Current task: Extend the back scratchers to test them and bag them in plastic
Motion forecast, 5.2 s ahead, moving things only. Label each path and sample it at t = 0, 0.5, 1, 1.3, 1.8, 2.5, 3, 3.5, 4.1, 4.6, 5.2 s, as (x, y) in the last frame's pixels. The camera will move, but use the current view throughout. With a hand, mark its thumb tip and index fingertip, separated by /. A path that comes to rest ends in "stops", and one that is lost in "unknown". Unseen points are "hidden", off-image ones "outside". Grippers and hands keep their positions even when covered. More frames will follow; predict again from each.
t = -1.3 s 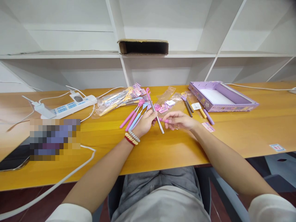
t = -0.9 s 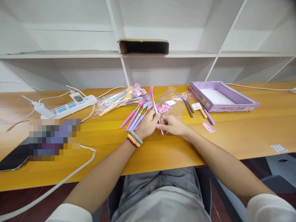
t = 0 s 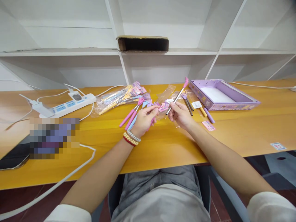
pink claw back scratcher with metal shaft: (178, 96) (184, 99) (184, 99) (185, 99) (181, 106) (168, 112) (171, 108) (170, 114) (166, 115) (165, 119) (165, 121)
pink handle sleeve: (156, 109) (159, 113) (157, 116) (158, 116) (156, 117) (145, 115) (148, 113) (146, 114) (145, 115) (153, 120) (155, 121)
left hand: (159, 109)/(161, 108) (163, 115)/(165, 111) (164, 117)/(166, 116) (164, 117)/(166, 116) (161, 118)/(161, 123) (148, 117)/(146, 119) (149, 114)/(149, 115) (147, 114)/(145, 115) (147, 115)/(145, 117) (155, 120)/(151, 122) (156, 122)/(152, 124)
right hand: (172, 103)/(171, 108) (170, 105)/(169, 108) (167, 110)/(167, 111) (167, 111)/(167, 111) (184, 95)/(182, 99) (183, 110)/(183, 105) (188, 99)/(190, 103) (181, 114)/(183, 115) (176, 115)/(177, 117) (169, 119)/(171, 121) (167, 120)/(170, 122)

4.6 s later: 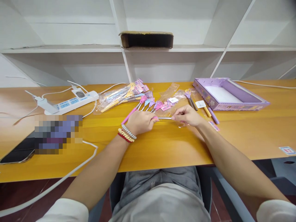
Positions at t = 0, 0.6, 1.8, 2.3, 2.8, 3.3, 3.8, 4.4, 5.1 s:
pink claw back scratcher with metal shaft: (167, 118) (167, 120) (167, 120) (167, 121) (169, 120) (171, 116) (147, 107) (149, 105) (149, 105)
pink handle sleeve: (155, 119) (157, 120) (161, 121) (161, 123) (159, 120) (159, 117) hidden hidden hidden
left hand: (157, 119)/(153, 120) (158, 121)/(154, 122) (162, 122)/(156, 124) (163, 122)/(157, 124) (161, 122)/(156, 122) (159, 117)/(160, 117) (143, 111)/(139, 114) (149, 112)/(146, 114) (152, 115)/(150, 116)
right hand: (171, 119)/(174, 120) (169, 120)/(173, 121) (169, 120)/(173, 121) (168, 121)/(173, 122) (171, 108)/(170, 118) (181, 98)/(174, 109) (195, 89)/(185, 100) (195, 102)/(195, 102) (191, 108)/(196, 107)

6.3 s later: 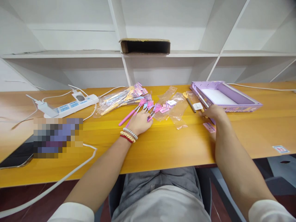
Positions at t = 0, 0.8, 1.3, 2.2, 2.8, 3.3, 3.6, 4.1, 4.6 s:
purple claw back scratcher with metal shaft: (201, 99) (173, 102) (182, 93) (184, 96) (179, 102) (183, 103) (184, 103) (185, 105) (183, 108)
purple handle sleeve: (212, 120) (187, 121) (185, 119) (158, 116) (162, 120) (161, 119) (161, 117) (158, 118) (158, 118)
yellow handle sleeve: (203, 112) (174, 110) (177, 112) stops
left hand: (151, 120)/(150, 120) (151, 120)/(150, 121) (154, 119)/(153, 119) (158, 119)/(161, 117) (160, 123)/(163, 121) (160, 120)/(162, 120) (159, 120)/(163, 118) (162, 119)/(164, 116) (163, 120)/(166, 116)
right hand: (203, 116)/(206, 115) (177, 114)/(179, 116) (178, 104)/(179, 110) (175, 105)/(176, 109) (175, 105)/(174, 111) (174, 105)/(175, 109) (176, 105)/(174, 108) (173, 110)/(171, 110) (168, 115)/(165, 113)

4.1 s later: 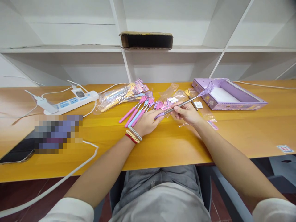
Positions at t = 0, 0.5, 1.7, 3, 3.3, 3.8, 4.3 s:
purple claw back scratcher with metal shaft: (189, 101) (188, 104) (174, 114) (173, 113) (174, 113) (172, 115) (171, 116)
purple handle sleeve: (160, 115) (161, 115) (157, 119) (152, 115) (152, 116) (153, 117) (154, 118)
left hand: (163, 117)/(165, 113) (164, 117)/(167, 114) (160, 120)/(155, 122) (156, 116)/(152, 119) (156, 117)/(153, 119) (156, 119)/(156, 117) (157, 119)/(156, 119)
right hand: (175, 108)/(172, 108) (170, 112)/(167, 111) (185, 103)/(188, 109) (185, 105)/(194, 112) (184, 105)/(195, 112) (181, 107)/(190, 113) (177, 109)/(186, 114)

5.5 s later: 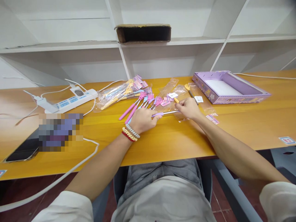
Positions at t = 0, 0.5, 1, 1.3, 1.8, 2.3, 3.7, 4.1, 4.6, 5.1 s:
left hand: (161, 116)/(158, 117) (161, 116)/(158, 117) (163, 117)/(158, 119) (162, 117)/(158, 119) (163, 118)/(157, 120) (158, 115)/(155, 116) (159, 117)/(161, 116) (160, 117)/(162, 117) (160, 117)/(162, 117) (155, 113)/(157, 114)
right hand: (177, 105)/(185, 110) (177, 106)/(184, 110) (177, 106)/(185, 110) (177, 106)/(184, 110) (176, 108)/(182, 112) (173, 112)/(176, 114) (175, 109)/(182, 113) (173, 109)/(182, 113) (173, 110)/(182, 113) (179, 94)/(177, 99)

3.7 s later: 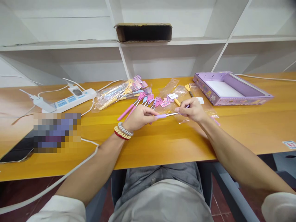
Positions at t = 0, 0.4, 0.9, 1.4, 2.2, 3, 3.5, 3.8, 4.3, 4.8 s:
purple claw back scratcher with metal shaft: (173, 114) (172, 115) (172, 115) (169, 109) (146, 105) (147, 102) (147, 102) (147, 102) (147, 102) hidden
purple handle sleeve: (160, 117) (161, 117) (161, 117) (155, 113) hidden hidden hidden hidden hidden hidden
yellow handle sleeve: (178, 102) (178, 102) (178, 102) (178, 102) (178, 102) (175, 104) (188, 91) (194, 93) (200, 89) (165, 104)
left hand: (158, 118)/(160, 117) (159, 119)/(161, 118) (159, 119)/(161, 119) (154, 114)/(156, 115) (140, 109)/(137, 109) (150, 111)/(146, 110) (154, 116)/(154, 114) (154, 116)/(154, 114) (155, 116)/(155, 114) (162, 109)/(161, 115)
right hand: (175, 110)/(182, 114) (173, 110)/(182, 115) (173, 111)/(182, 114) (179, 95)/(177, 100) (180, 99)/(182, 104) (178, 107)/(181, 109) (188, 95)/(188, 100) (192, 103)/(196, 101) (190, 97)/(193, 98) (164, 116)/(172, 114)

